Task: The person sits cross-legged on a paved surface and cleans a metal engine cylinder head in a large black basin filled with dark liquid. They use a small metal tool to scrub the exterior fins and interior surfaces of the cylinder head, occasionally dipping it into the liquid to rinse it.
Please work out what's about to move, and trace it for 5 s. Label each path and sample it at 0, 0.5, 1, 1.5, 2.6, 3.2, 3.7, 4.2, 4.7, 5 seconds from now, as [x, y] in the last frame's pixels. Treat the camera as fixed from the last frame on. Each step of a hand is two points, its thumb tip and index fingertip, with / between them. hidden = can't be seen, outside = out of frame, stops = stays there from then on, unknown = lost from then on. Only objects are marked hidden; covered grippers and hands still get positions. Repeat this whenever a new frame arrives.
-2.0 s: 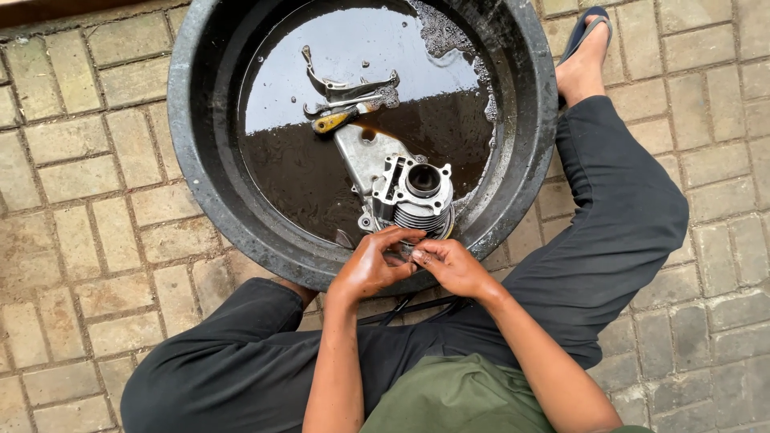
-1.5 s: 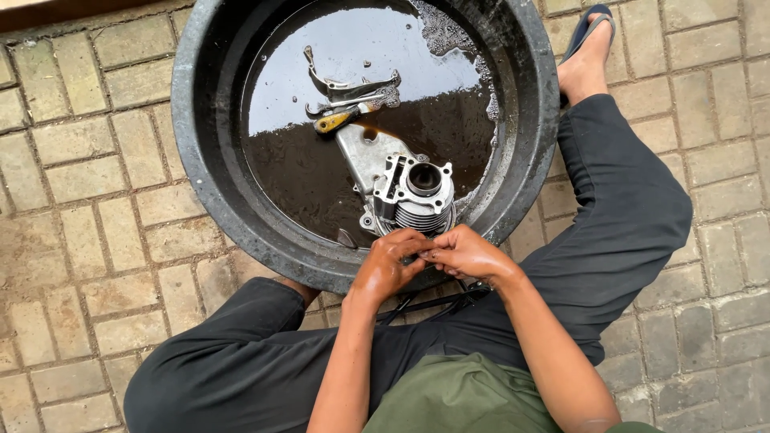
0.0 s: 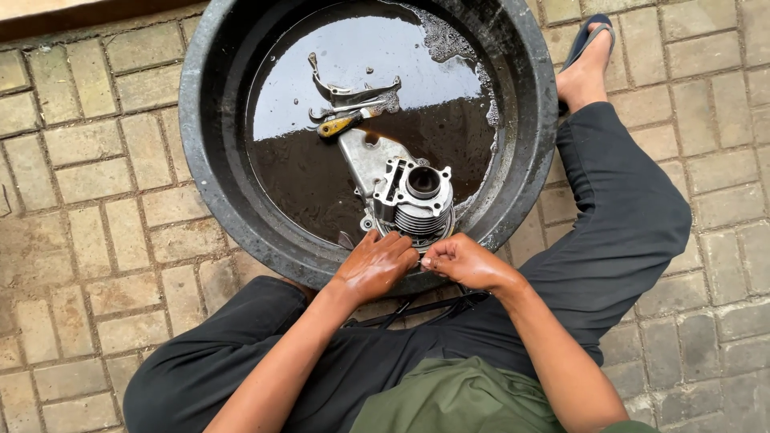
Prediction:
thin white scrubbing tool: [425, 260] [423, 263] [416, 250] [420, 242] [423, 237] [426, 237] [431, 235] [434, 232] [441, 231] [438, 237]
left hand: [414, 259]/[405, 258] [409, 268]/[404, 268] [405, 249]/[400, 259] [398, 238]/[402, 251] [406, 236]/[405, 248] [385, 227]/[377, 223] [394, 217]/[382, 195] [395, 216]/[381, 198] [397, 217]/[383, 201] [401, 219]/[384, 202]
right hand: [426, 261]/[429, 272] [426, 263]/[433, 279] [422, 254]/[425, 262] [429, 245]/[439, 253] [432, 239]/[442, 253] [432, 239]/[441, 251] [435, 238]/[444, 247] [441, 234]/[450, 246] [444, 232]/[455, 243] [441, 242]/[449, 255]

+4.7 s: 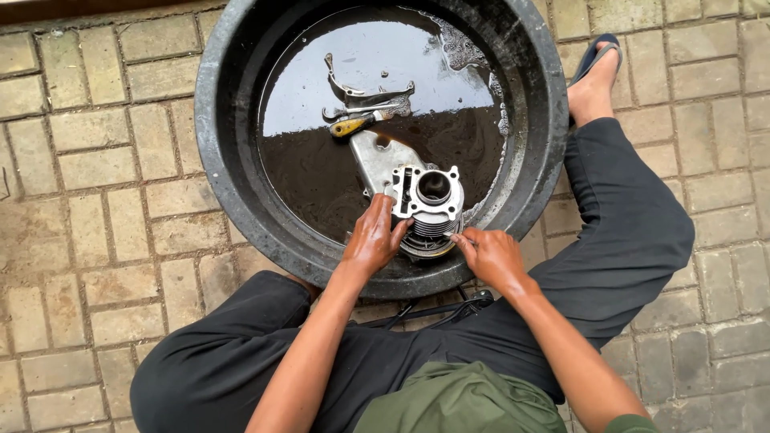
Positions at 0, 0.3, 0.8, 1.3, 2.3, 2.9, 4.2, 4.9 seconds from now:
thin white scrubbing tool: [451, 237] [447, 243] [447, 240] [451, 243] [450, 264] [453, 264] [456, 265] [450, 267]
right hand: [455, 238]/[464, 250] [450, 248]/[457, 261] [449, 240]/[452, 253] [449, 243]/[449, 255] [448, 247]/[438, 250] [450, 247]/[439, 250] [453, 245]/[442, 250] [445, 243]/[434, 250]

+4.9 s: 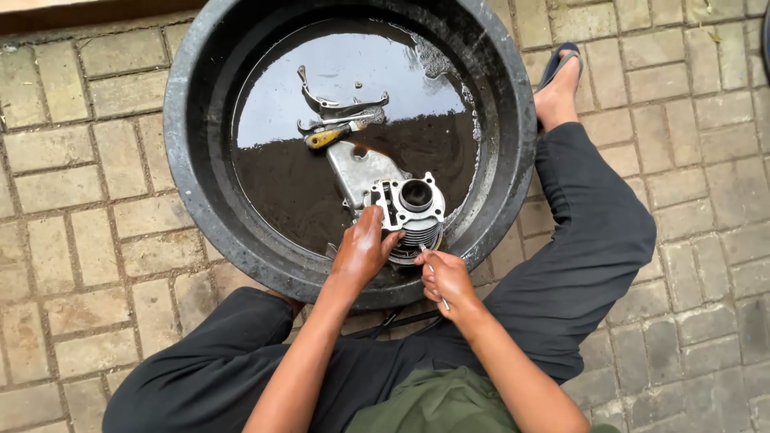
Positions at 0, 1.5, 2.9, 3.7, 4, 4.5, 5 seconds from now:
right hand: [428, 254]/[418, 260] [453, 211]/[457, 211] [445, 212]/[441, 216] [448, 205]/[443, 209] [443, 210]/[444, 214] [451, 207]/[449, 214] [414, 256]/[417, 253]

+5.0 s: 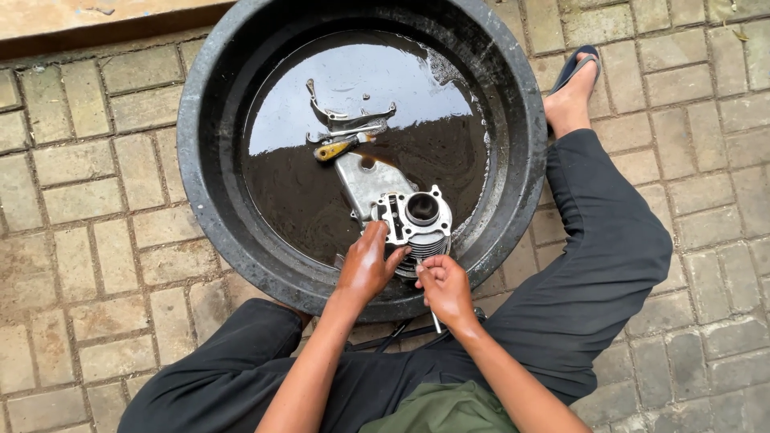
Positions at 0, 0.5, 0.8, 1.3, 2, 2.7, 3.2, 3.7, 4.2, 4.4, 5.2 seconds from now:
thin white scrubbing tool: [428, 295] [422, 297] [420, 300] [440, 292] [433, 291] [427, 291] [421, 291] [410, 292] [434, 290] [413, 292] [431, 289]
right hand: [420, 270]/[423, 267] [417, 273]/[409, 270] [417, 275]/[409, 272] [435, 270]/[429, 266] [429, 269]/[426, 262] [422, 268]/[417, 264] [423, 268]/[420, 261] [411, 265]/[408, 261] [430, 266]/[427, 260] [410, 265]/[409, 261] [426, 264]/[425, 259]

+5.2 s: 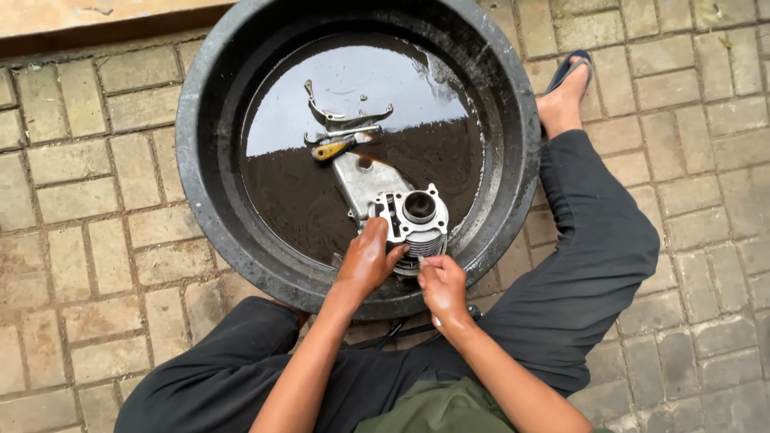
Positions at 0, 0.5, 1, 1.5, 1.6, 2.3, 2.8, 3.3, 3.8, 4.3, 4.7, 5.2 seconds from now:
thin white scrubbing tool: [428, 290] [408, 294] [422, 292] [428, 293] [408, 293] [405, 293] [419, 292] [449, 280] [449, 288] [432, 291] [451, 288] [452, 281]
right hand: [424, 266]/[423, 261] [408, 264]/[406, 263] [417, 267]/[415, 263] [426, 266]/[425, 263] [409, 264]/[408, 264] [406, 262]/[404, 262] [415, 261]/[415, 259] [452, 254]/[452, 252] [448, 261]/[447, 261] [427, 266]/[425, 265] [440, 262]/[438, 259] [439, 256]/[439, 254]

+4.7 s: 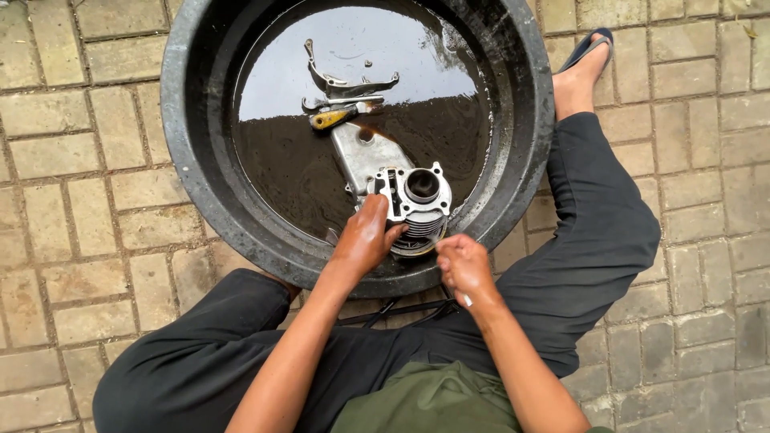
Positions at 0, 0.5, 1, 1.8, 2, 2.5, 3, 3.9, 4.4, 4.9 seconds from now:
thin white scrubbing tool: [451, 272] [453, 265] [486, 224] [469, 159] [470, 160] [473, 165] [478, 171] [432, 247] [439, 269] [448, 264]
right hand: [442, 246]/[440, 242] [441, 239]/[441, 237] [480, 206]/[478, 204] [472, 168]/[466, 170] [467, 170]/[462, 174] [468, 163]/[463, 170] [474, 163]/[472, 164] [427, 242]/[424, 255] [430, 244]/[423, 255] [437, 237]/[430, 248]

